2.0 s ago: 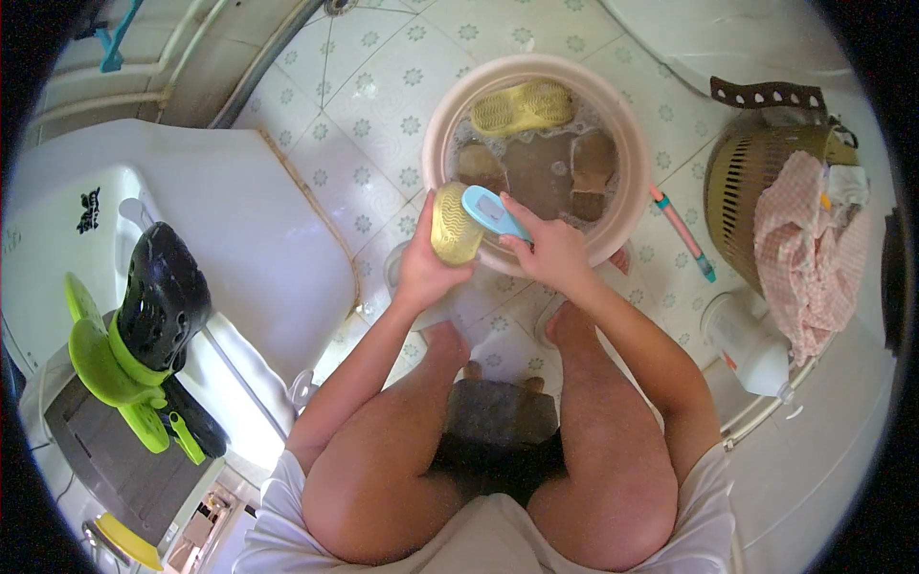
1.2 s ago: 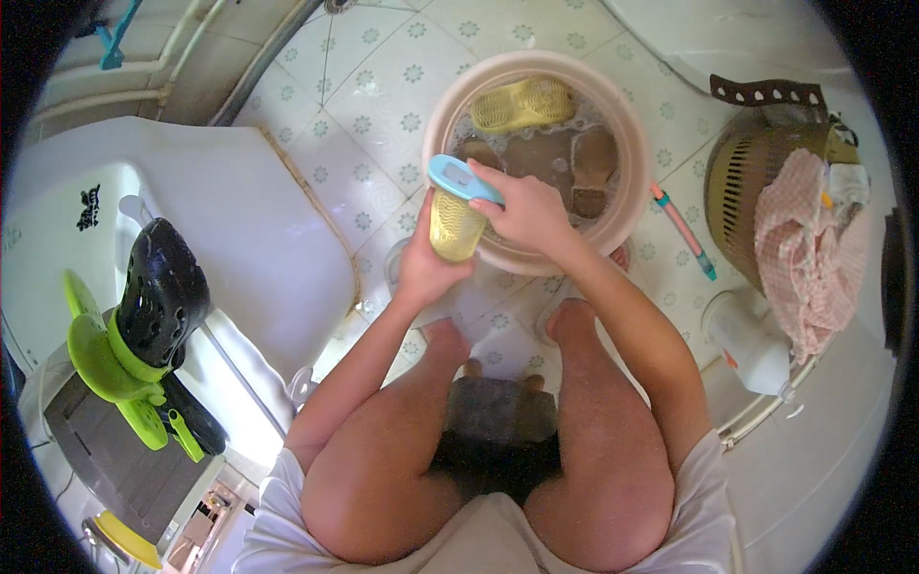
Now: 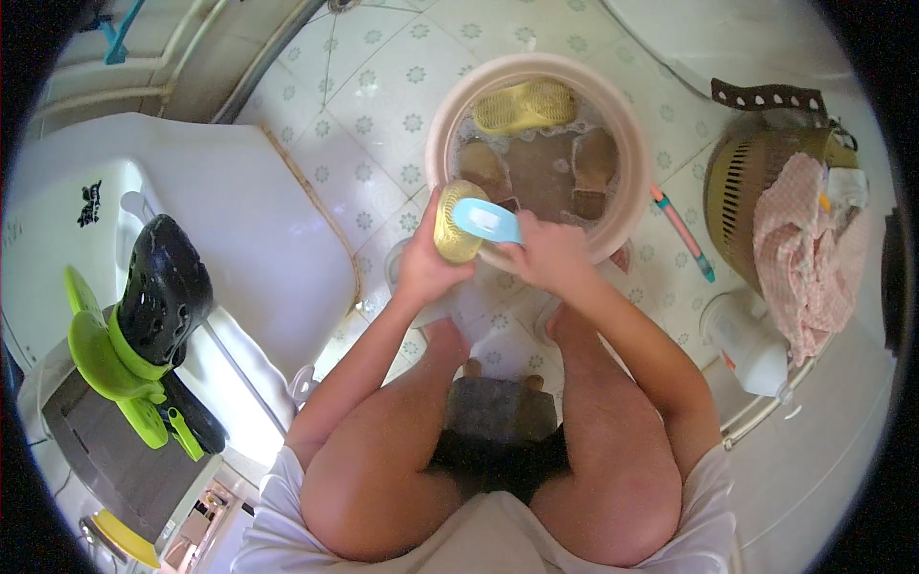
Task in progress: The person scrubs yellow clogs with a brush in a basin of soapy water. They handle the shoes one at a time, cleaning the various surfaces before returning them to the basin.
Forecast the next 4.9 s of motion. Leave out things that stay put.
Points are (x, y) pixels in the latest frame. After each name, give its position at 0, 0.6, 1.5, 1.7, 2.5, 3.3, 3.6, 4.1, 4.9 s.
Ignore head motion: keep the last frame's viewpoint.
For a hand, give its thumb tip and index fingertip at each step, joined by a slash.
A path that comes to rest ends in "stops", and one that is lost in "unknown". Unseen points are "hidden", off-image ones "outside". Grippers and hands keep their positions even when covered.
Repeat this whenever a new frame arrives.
light blue scrub brush: (490, 222) (492, 213) (489, 230) (491, 236) (514, 246) (509, 240) (465, 225) (489, 223) (468, 202)
right hand: (506, 245)/(527, 230) (502, 234)/(515, 221) (512, 262)/(517, 251) (512, 265)/(521, 259) (533, 267)/(542, 262) (530, 265)/(547, 258) (504, 251)/(517, 242) (528, 251)/(544, 245) (518, 228)/(527, 226)

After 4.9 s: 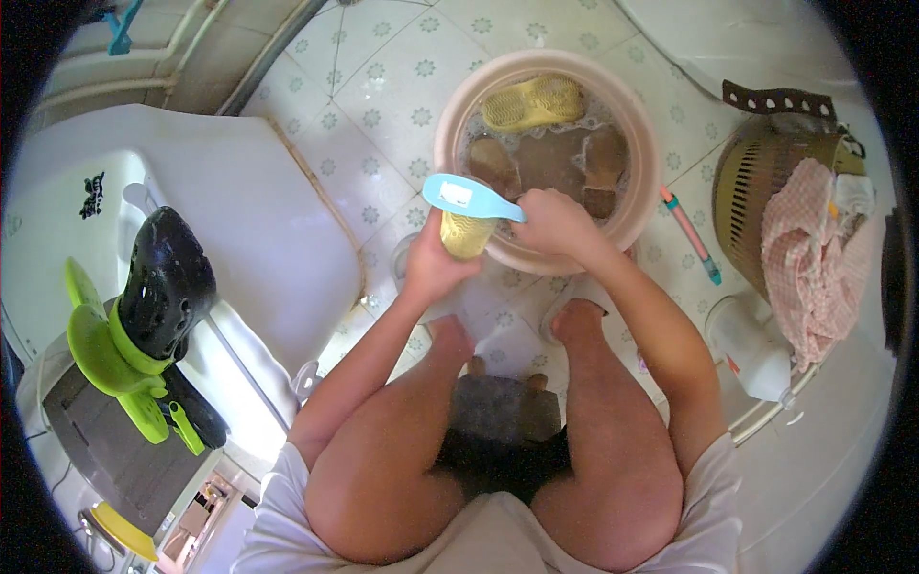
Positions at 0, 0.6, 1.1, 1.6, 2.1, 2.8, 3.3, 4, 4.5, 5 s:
light blue scrub brush: (472, 198) (522, 211) (535, 209) (522, 196) (497, 177) (523, 184) (536, 201) (484, 189) (504, 208) (531, 233)
right hand: (523, 225)/(532, 224) (549, 242)/(555, 237) (554, 241)/(558, 240) (547, 229)/(554, 235) (539, 218)/(554, 225) (565, 219)/(583, 223) (567, 234)/(583, 244) (526, 227)/(532, 226) (542, 244)/(549, 242) (553, 262)/(564, 258)

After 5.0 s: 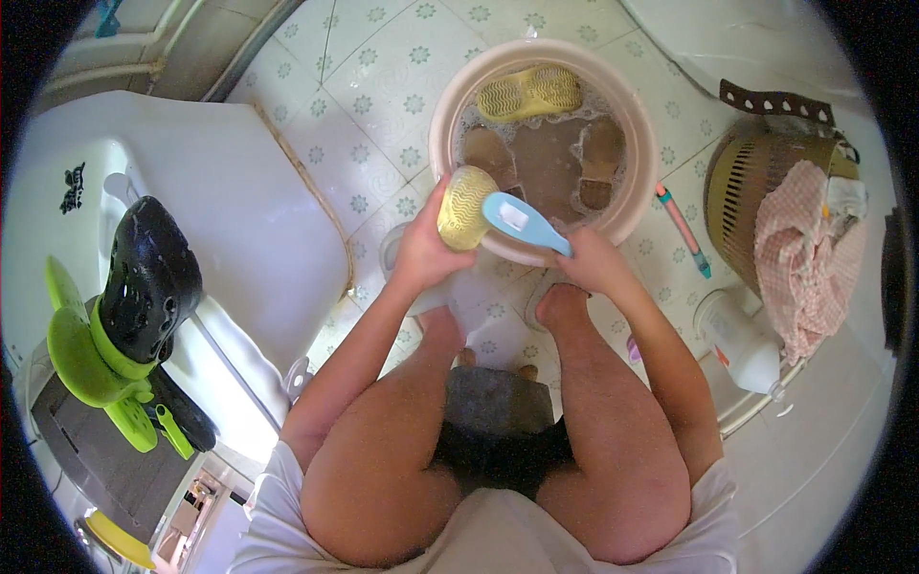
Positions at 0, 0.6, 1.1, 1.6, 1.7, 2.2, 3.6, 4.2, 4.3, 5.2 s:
light blue scrub brush: (526, 224) (505, 231) (477, 228) (479, 238) (507, 245) (521, 243) (531, 215) (498, 181) (501, 179) (482, 171)
right hand: (548, 254)/(558, 250) (536, 255)/(542, 247) (527, 253)/(535, 250) (529, 263)/(533, 253) (548, 271)/(553, 261) (552, 266)/(557, 262) (549, 247)/(556, 246) (530, 224)/(540, 225) (532, 222)/(544, 225) (519, 215)/(531, 225)

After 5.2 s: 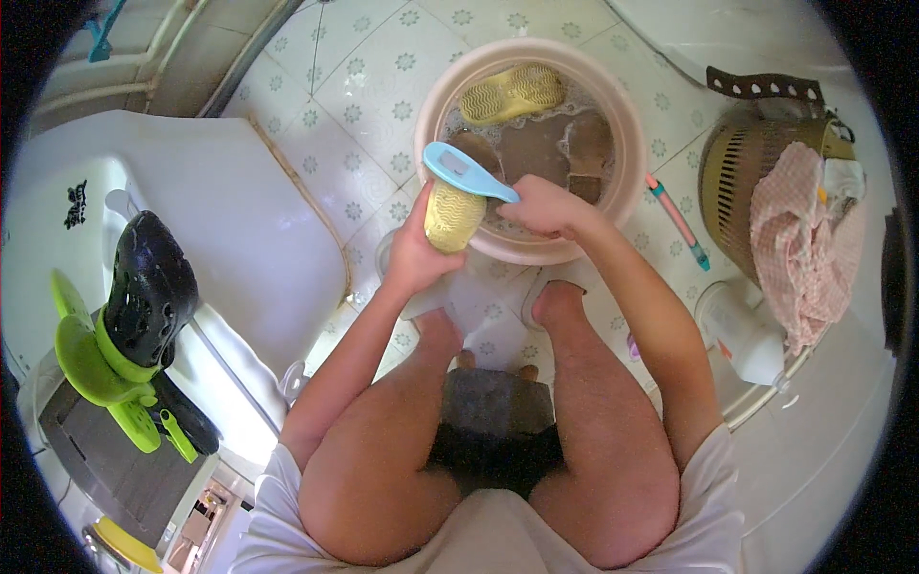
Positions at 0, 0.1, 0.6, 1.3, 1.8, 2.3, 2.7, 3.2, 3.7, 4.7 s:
light blue scrub brush: (470, 174) (504, 190) (514, 207) (468, 202) (475, 210) (507, 225) (485, 217) (507, 241) (506, 239) (494, 200)
right hand: (508, 215)/(521, 225) (533, 231)/(543, 241) (538, 240)/(546, 239) (517, 233)/(530, 226) (519, 240)/(533, 232) (539, 251)/(549, 244) (525, 241)/(540, 235) (541, 261)/(548, 253) (533, 259)/(546, 253) (523, 233)/(533, 231)

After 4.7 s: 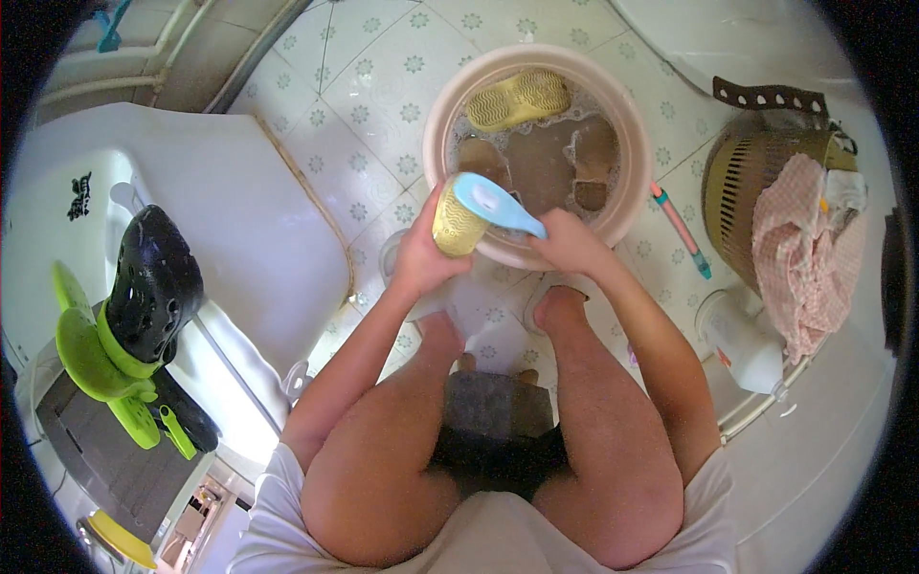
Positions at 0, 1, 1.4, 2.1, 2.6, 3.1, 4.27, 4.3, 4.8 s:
yellow clog: (459, 217) (455, 232) (443, 203) (434, 204) (441, 204) (445, 205) (439, 206) stops
light blue scrub brush: (498, 205) (514, 208) (517, 208) (512, 214) (497, 225) (495, 232) (451, 193) (461, 201) (478, 218)
left hand: (471, 257)/(438, 180) (455, 221)/(434, 192) (454, 208)/(395, 177) (410, 205)/(383, 181) (445, 232)/(412, 184) (451, 236)/(413, 186) (444, 236)/(406, 188) stops
right hand: (526, 239)/(536, 237) (541, 245)/(547, 246) (544, 246)/(550, 246) (533, 247)/(547, 250) (515, 251)/(525, 256) (507, 251)/(520, 264) (478, 225)/(492, 231) (485, 232)/(498, 237) (496, 242)/(508, 250)

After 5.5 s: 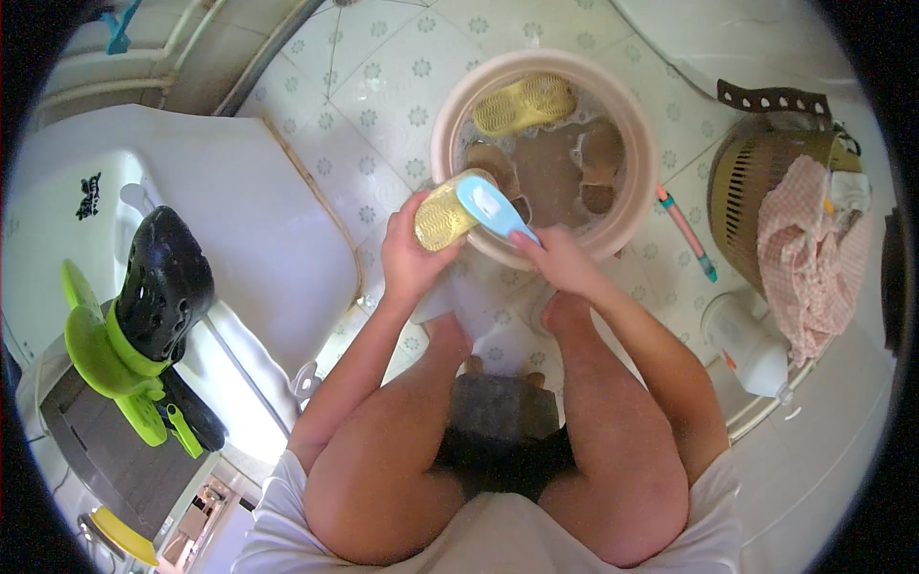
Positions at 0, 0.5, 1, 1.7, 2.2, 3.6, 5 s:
light blue scrub brush: (495, 211) (489, 190) (480, 181) (519, 226) (519, 223) (511, 233) (498, 241)
right hand: (509, 232)/(521, 247) (504, 216)/(516, 234) (500, 211)/(512, 230) (531, 242)/(534, 261) (536, 239)/(550, 272) (525, 248)/(530, 271) (512, 257)/(515, 257)

